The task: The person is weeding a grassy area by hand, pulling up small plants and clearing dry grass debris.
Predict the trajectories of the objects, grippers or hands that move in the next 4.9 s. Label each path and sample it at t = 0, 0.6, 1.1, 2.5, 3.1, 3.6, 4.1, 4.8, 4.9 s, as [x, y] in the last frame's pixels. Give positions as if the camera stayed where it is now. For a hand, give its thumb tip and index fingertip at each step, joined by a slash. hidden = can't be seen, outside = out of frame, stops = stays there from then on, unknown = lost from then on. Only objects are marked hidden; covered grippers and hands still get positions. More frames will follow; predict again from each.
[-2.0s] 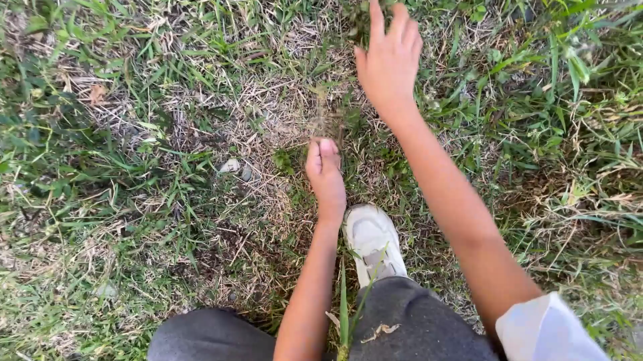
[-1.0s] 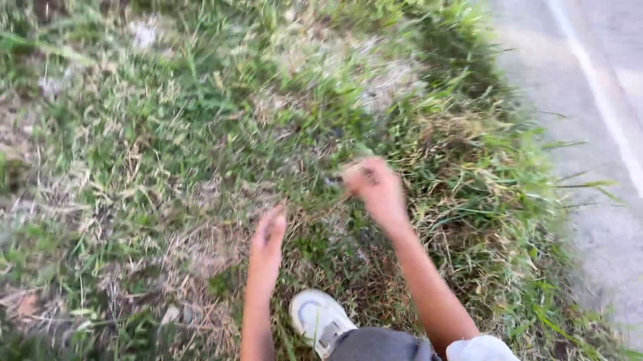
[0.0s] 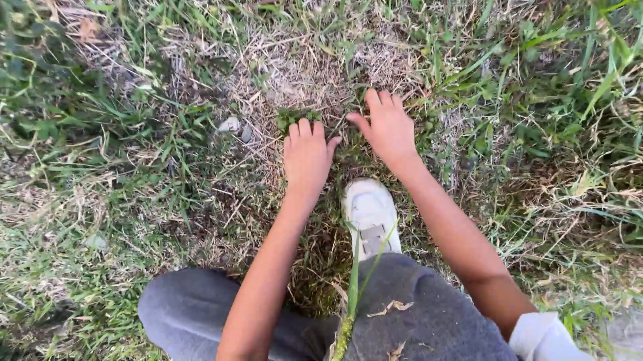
bunch of dry and green grass stems: [370, 100] [384, 141] [413, 101] [332, 194] [320, 170] [505, 150] hidden hidden hidden
left hand: [339, 140]/[319, 132] [361, 142]/[356, 122] [385, 133]/[379, 133] [298, 171]/[303, 174] [241, 147]/[249, 141] [329, 178]/[303, 151] [354, 171]/[348, 147] [373, 174]/[355, 139] [372, 175]/[355, 140]
right hand: [347, 115]/[367, 105] [409, 107]/[405, 143] [441, 76]/[440, 88] [335, 204]/[326, 197] [326, 182]/[314, 187] [530, 173]/[517, 181] [394, 151]/[441, 114] [414, 135]/[423, 124] [427, 153]/[457, 126]

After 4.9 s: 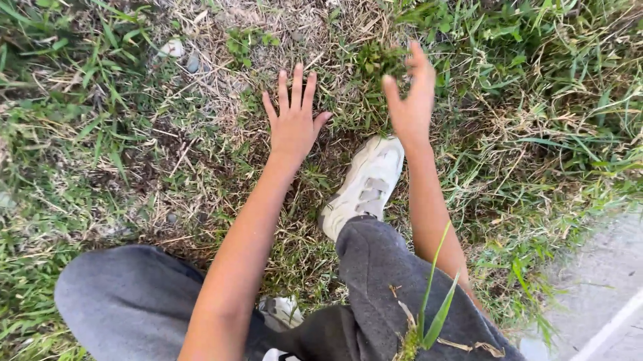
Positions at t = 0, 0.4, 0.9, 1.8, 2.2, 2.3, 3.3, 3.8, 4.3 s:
small leafy green weed clump: [377, 62] [377, 62] [375, 74] [371, 93] [512, 119] [533, 110] hidden hidden hidden
left hand: [332, 110]/[312, 71] [335, 108]/[314, 71] [330, 110]/[312, 70] [361, 101]/[362, 54] [366, 91]/[357, 66] [367, 88]/[356, 63] [344, 52]/[338, 60] [362, 42]/[362, 47] [350, 45]/[362, 42]
right hand: [386, 72]/[414, 42] [467, 101]/[478, 84] [354, 59]/[371, 16] [373, 100]/[375, 125] [497, 130]/[536, 123] [506, 143]/[608, 133] [372, 44]/[394, 31] stops

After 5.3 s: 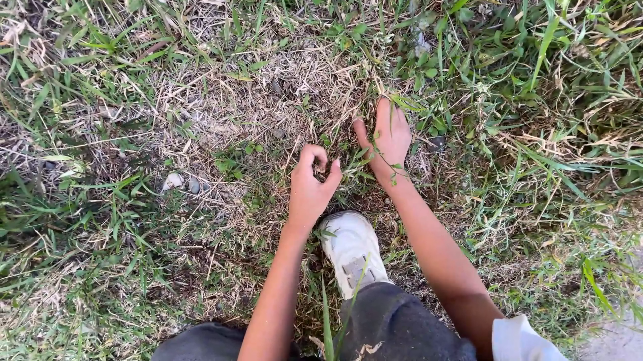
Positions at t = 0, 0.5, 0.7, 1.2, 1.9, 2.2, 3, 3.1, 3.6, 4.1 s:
long-stemmed weed with narrow leaves: [380, 135] [385, 133] [384, 129] [379, 130] [377, 142] [388, 148] [362, 150] [363, 150] [371, 152] [353, 178]
left hand: [335, 161]/[324, 163] [327, 153]/[315, 141] [331, 153]/[323, 145] [338, 154]/[331, 147] [339, 157]/[330, 148] [341, 157]/[334, 149] [336, 160]/[331, 152] [337, 159]/[331, 150] [352, 174]/[346, 165] [354, 184]/[341, 182]
right hand: [359, 116]/[376, 110] [367, 110]/[375, 113] [367, 113]/[374, 121] [374, 110]/[383, 89] [420, 103]/[406, 120] [410, 117]/[405, 136] [398, 121]/[367, 131] [402, 119]/[377, 136] [403, 123]/[390, 139] [389, 130]/[383, 157]

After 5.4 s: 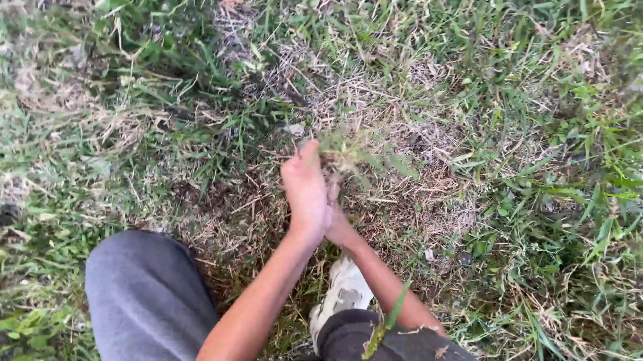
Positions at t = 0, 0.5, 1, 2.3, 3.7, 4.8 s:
long-stemmed weed with narrow leaves: [354, 155] [438, 116] [549, 164] hidden hidden hidden
long grass stalk: hidden hidden hidden hidden [548, 215] [511, 265]
left hand: [316, 151]/[331, 160] [375, 86]/[380, 83] [547, 195]/[504, 162] outside [478, 204]/[484, 180] [463, 211]/[476, 160]
right hand: [310, 219]/[308, 201] [407, 219]/[404, 220] [460, 200]/[448, 191] outside [499, 196]/[500, 196] [513, 275]/[508, 287]

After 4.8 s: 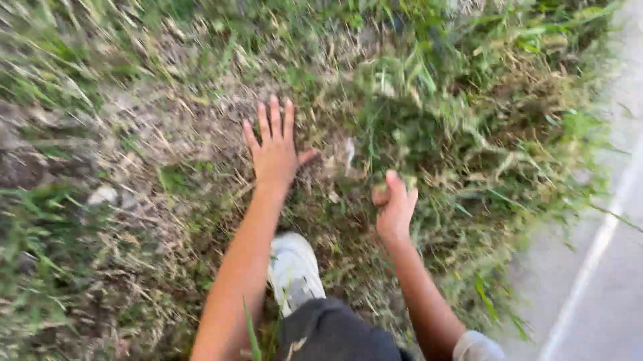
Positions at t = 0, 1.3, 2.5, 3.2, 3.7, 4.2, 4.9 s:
green leafy weed sprig: hidden [298, 80] [298, 80] [256, 110] [291, 124] [368, 147] [458, 82]
left hand: [318, 151]/[289, 101] [305, 123]/[299, 88] [251, 140]/[183, 102] [231, 147]/[210, 130] [244, 153]/[230, 140] [262, 152]/[245, 137] [285, 139]/[263, 104]
right hand: [391, 174]/[398, 184] [246, 235]/[235, 185] [278, 100]/[297, 70] [287, 109]/[279, 99] [333, 96]/[321, 110] [379, 145]/[368, 169] [409, 127]/[426, 102]

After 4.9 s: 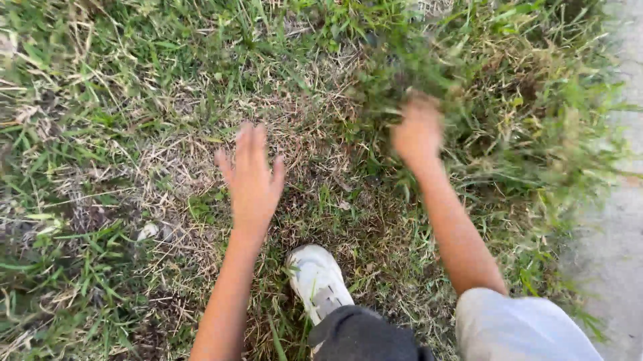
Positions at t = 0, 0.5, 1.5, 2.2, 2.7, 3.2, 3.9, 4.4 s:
left hand: [281, 154]/[259, 128] [292, 154]/[272, 120] unknown
right hand: [396, 128]/[407, 104] [396, 116]/[396, 94] unknown

